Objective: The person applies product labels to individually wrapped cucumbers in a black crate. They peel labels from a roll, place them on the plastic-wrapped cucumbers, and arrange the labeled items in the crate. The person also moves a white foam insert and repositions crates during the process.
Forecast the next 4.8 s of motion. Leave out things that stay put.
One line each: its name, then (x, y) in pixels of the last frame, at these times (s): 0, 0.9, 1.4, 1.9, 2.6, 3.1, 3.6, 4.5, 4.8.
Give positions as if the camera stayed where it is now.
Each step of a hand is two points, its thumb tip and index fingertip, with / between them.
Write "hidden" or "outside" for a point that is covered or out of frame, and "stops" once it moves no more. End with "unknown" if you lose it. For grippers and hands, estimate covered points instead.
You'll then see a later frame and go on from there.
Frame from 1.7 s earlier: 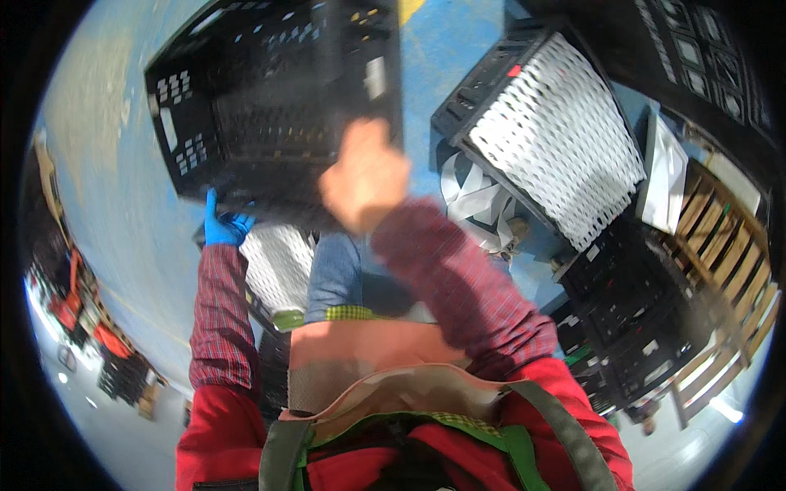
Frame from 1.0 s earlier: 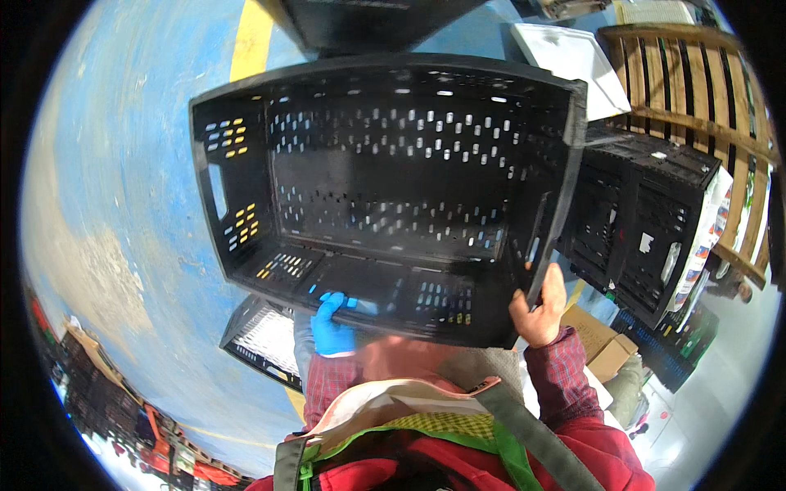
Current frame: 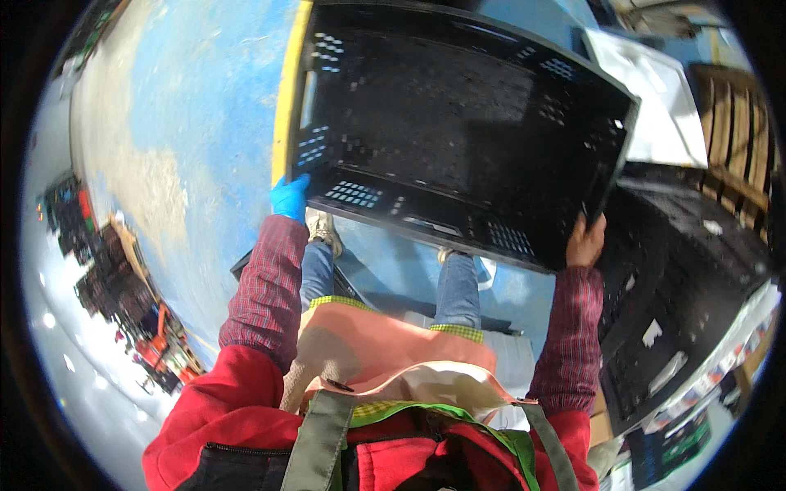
black plastic crate: (454, 129) (420, 123) (367, 134) (448, 98) (404, 138) (413, 124) stops
black crate with foam lining: (243, 268) (243, 268) (243, 268) (283, 285) (286, 245) (266, 214) (283, 224) stops
wrapped cucumber pack: hidden (318, 329) (318, 329) (318, 329) (318, 329) (318, 329) (318, 329) (290, 287) (259, 297)
wrapped cucumber pack: hidden (341, 328) (341, 328) (341, 328) (341, 328) (333, 307) (325, 285) (345, 288) (332, 294)
left hand: (306, 173)/(301, 169) (319, 172)/(315, 159) (310, 165)/(298, 149) (268, 244)/(278, 244) (296, 206)/(294, 203) (298, 166)/(300, 160) (296, 277)/(280, 290) (299, 277)/(301, 278) (302, 281)/(300, 281)
right hand: (585, 212)/(596, 202) (616, 221)/(624, 211) (604, 227)/(612, 231) (616, 224)/(629, 234) (590, 235)/(616, 220) (595, 272)/(609, 257) (312, 266)/(309, 254) (270, 289)/(261, 276) (242, 289)/(231, 269)

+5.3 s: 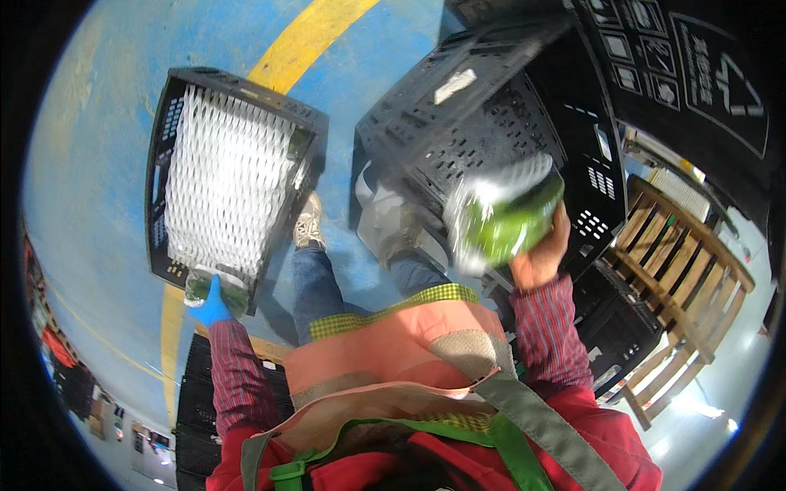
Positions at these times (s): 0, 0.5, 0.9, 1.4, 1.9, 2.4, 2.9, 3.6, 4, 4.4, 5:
white foam mesh sheet: (230, 178) (230, 178) (230, 178) (230, 178) (230, 178) (230, 178) (235, 181) (243, 184) (214, 115) (360, 43) (308, 71)
wrapped cucumber pack: (506, 215) (490, 99) (493, 76) (501, 79) stops
wrapped cucumber pack: (217, 290) (254, 270) (424, 231) (501, 167) (501, 122) (514, 128) (532, 149) hidden hidden hidden hidden
wrapped cucumber pack: hidden hidden hidden hidden hidden hidden hidden hidden (230, 177) (230, 177) (266, 155)
left hand: (215, 278)/(197, 280) (279, 286)/(229, 254) (516, 269)/(461, 193) (556, 147)/(517, 116) (359, 227)/(360, 204) (281, 247)/(283, 236) (222, 239)/(203, 241) (232, 221)/(226, 212) (142, 155)/(118, 130) (240, 148)/(230, 139) (279, 129)/(267, 101)
right hand: (556, 205)/(528, 179) (477, 125)/(462, 132) (466, 89)/(497, 97) (520, 177)/(531, 142) (514, 129)/(526, 132) (532, 134)/(517, 105) (534, 140)/(542, 144) (381, 271)/(375, 229) (272, 75)/(274, 60) (357, 57)/(353, 57) (265, 169)/(269, 163)

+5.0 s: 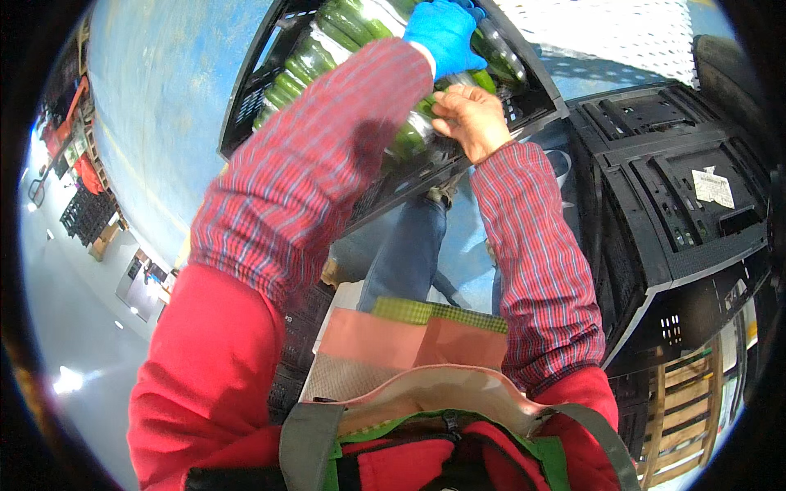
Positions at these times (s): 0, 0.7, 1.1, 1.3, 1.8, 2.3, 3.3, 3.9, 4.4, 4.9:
wrapped cucumber pack: (464, 88) (442, 102) (417, 84) (414, 81) (403, 116) (690, 323) (689, 258) stops
wrapped cucumber pack: (495, 52) (477, 80) (404, 24) (267, 72) (310, 293) (507, 359) (688, 220) (661, 232) (657, 188) hidden
left hand: (481, 59)/(479, 16) (454, 56)/(465, 54) (373, 61)/(384, 16) (270, 128)/(270, 111) (309, 296)/(303, 270) (493, 365)/(490, 314) (688, 222)/(674, 202) (644, 232)/(626, 210) (664, 332)/(691, 318) (386, 71)/(358, 50)
right hand: (441, 97)/(446, 92) (431, 120)/(443, 102) (410, 107)/(441, 62) (406, 109)/(440, 57) (383, 141)/(421, 84) (692, 327)/(693, 299) (668, 241)/(675, 257) (660, 256)/(643, 218) (641, 190)/(626, 181) (668, 327)/(676, 311)

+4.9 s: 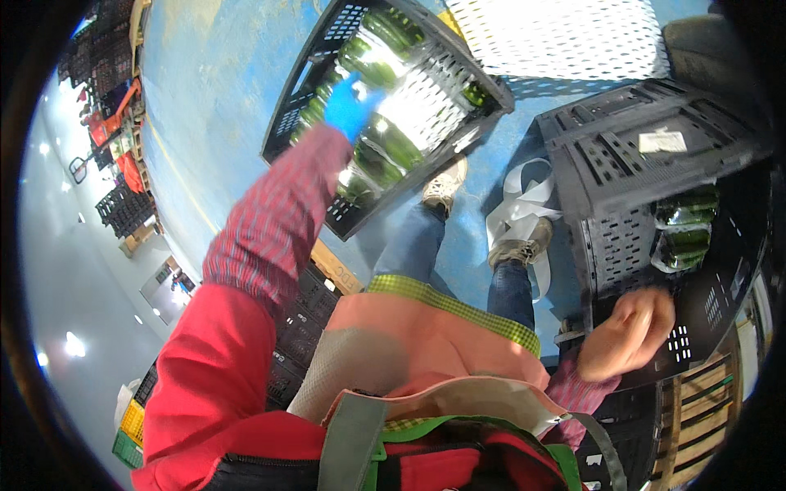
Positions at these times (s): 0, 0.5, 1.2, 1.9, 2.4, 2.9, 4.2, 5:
wrapped cucumber pack: (395, 29) (397, 43) (401, 48) (646, 343) (672, 280) (690, 290) (682, 286) (682, 286)
wrapped cucumber pack: (371, 61) (381, 64) (364, 58) (341, 137) (376, 182) (613, 348) (671, 299) hidden
left hand: (383, 94)/(366, 80) (358, 73)/(381, 59) (345, 76)/(363, 65) (304, 157)/(322, 146) (310, 236)/(342, 190) (605, 398)/(638, 328) (497, 285)/(504, 256) (399, 143)/(423, 120)
right hand: (635, 291)/(645, 275) (406, 28)/(426, 33) (386, 72)/(415, 65) (636, 374)/(659, 342) (663, 284)/(689, 292) (667, 328)/(675, 306) (678, 308)/(679, 312) (603, 352)/(617, 332)

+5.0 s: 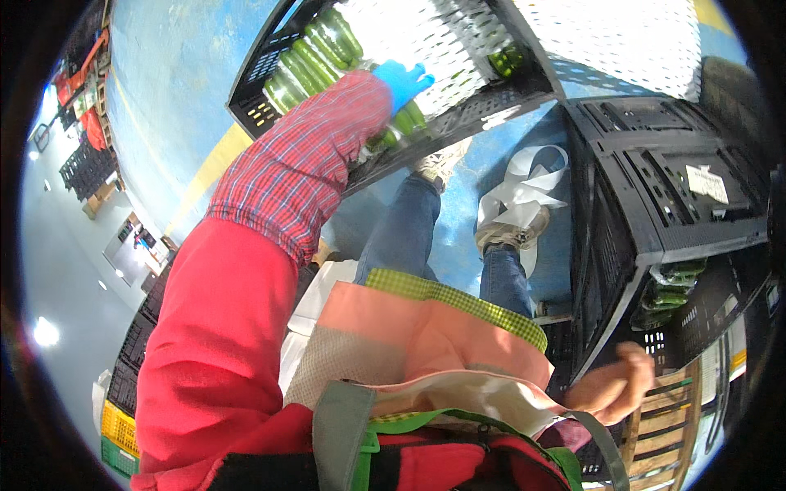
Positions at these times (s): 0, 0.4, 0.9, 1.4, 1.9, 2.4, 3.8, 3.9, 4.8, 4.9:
wrapped cucumber pack: (335, 39) (335, 39) (335, 44) (652, 327) (628, 246) (631, 234) (653, 240) (647, 251) stops
wrapped cucumber pack: (405, 117) (404, 124) (355, 145) (372, 223) (565, 347) (589, 371) (659, 383) (648, 352) (639, 276) (632, 278)
left hand: (398, 102)/(430, 79) (411, 119)/(406, 113) (346, 172)/(348, 149) (327, 234)/(352, 185) (510, 317)/(544, 262) (538, 352)/(571, 312) (626, 376)/(633, 328) (633, 367)/(639, 323) (617, 350)/(616, 339) (592, 359)/(587, 350)
right hand: (623, 377)/(638, 361) (344, 47)/(384, 13) (336, 67)/(370, 51) (613, 366)/(660, 318) (616, 264)/(622, 242) (633, 239)/(629, 243) (656, 247)/(639, 237) (660, 267)/(641, 245) (611, 264)/(620, 256) (620, 280)/(622, 277)

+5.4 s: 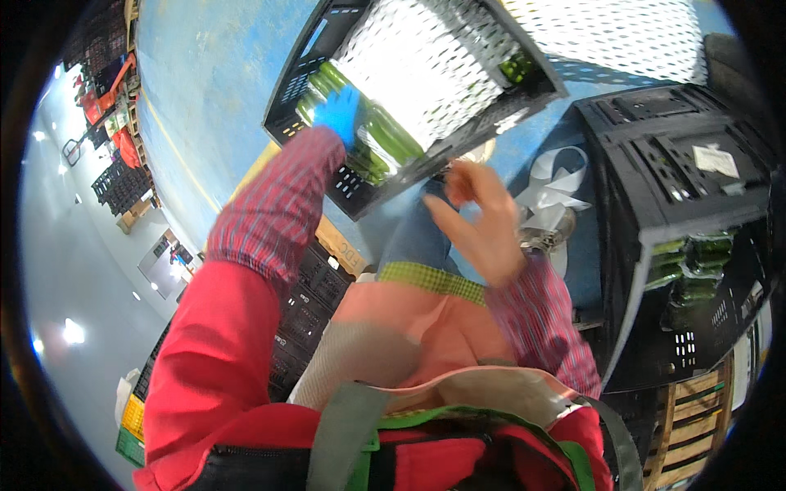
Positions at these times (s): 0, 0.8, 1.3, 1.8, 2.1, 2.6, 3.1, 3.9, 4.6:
wrapped cucumber pack: (393, 135) (388, 133) (476, 206) (645, 317) (636, 278) (637, 273) (633, 281) (665, 326) (665, 326)
wrapped cucumber pack: (334, 88) (335, 112) (322, 115) (474, 257) (513, 319) (582, 367) (615, 398) (650, 351) (637, 305)
left hand: (348, 132)/(359, 91) (334, 121)/(343, 107) (327, 131)/(326, 104) (456, 294)/(466, 225) (494, 362)/(518, 281) (555, 403)/(594, 342) (590, 435)/(623, 370) (665, 361)/(665, 332) (622, 359)/(623, 342)
right hand: (445, 210)/(462, 178) (371, 151)/(384, 130) (471, 247)/(554, 179) (643, 340)/(640, 333) (635, 286)/(624, 273) (637, 277)/(647, 289) (627, 284)/(638, 296) (645, 346)/(660, 341) (622, 300)/(637, 315)

